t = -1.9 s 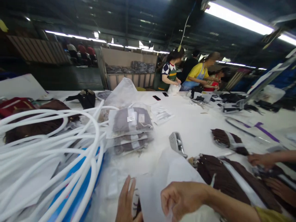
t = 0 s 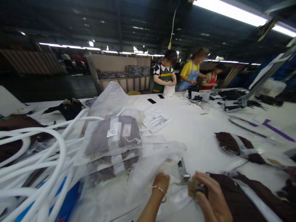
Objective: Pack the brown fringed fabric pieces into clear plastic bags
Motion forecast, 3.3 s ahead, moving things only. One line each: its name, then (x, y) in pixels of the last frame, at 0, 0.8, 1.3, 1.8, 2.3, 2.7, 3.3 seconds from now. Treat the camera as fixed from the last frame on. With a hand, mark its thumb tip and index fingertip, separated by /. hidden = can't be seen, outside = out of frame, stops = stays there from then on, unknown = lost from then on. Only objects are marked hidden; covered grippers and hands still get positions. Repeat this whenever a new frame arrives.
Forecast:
clear plastic bag with barcode label: (155, 162) (155, 168) (157, 175) (158, 178) (155, 188) (154, 192) (155, 190)
right hand: (194, 186)/(192, 172) (167, 180)/(164, 181) (169, 181)/(171, 182) (178, 193)/(175, 194) (190, 214)/(186, 213) (196, 205)/(199, 205) (182, 209)/(188, 214)

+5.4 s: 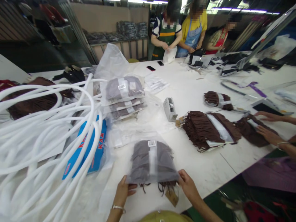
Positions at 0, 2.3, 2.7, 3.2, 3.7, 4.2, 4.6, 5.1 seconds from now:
clear plastic bag with barcode label: (152, 157) (155, 149) (149, 150) (148, 152) (149, 152) (151, 147) (152, 148) (149, 146)
banded brown fringed fabric bundle: (153, 163) hidden (150, 140) (149, 141) stops
left hand: (132, 173)/(131, 172) (134, 167)/(136, 168) (133, 170)/(139, 161) (128, 178)/(127, 175) (140, 168)/(138, 160) (156, 160)/(154, 163) (161, 162)/(160, 165) (159, 167)/(160, 172)

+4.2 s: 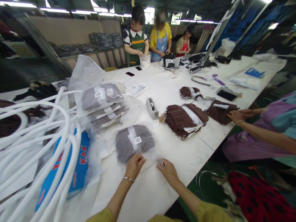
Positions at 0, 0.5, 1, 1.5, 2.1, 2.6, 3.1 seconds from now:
clear plastic bag with barcode label: (137, 148) (137, 148) (135, 147) (136, 150) (139, 155) (137, 152) (130, 150)
left hand: (144, 159)/(143, 163) (146, 158)/(146, 162) (145, 163)/(146, 168) (146, 173)/(146, 177) (119, 167)/(118, 163) (128, 160)/(128, 162) (152, 146)/(150, 147)

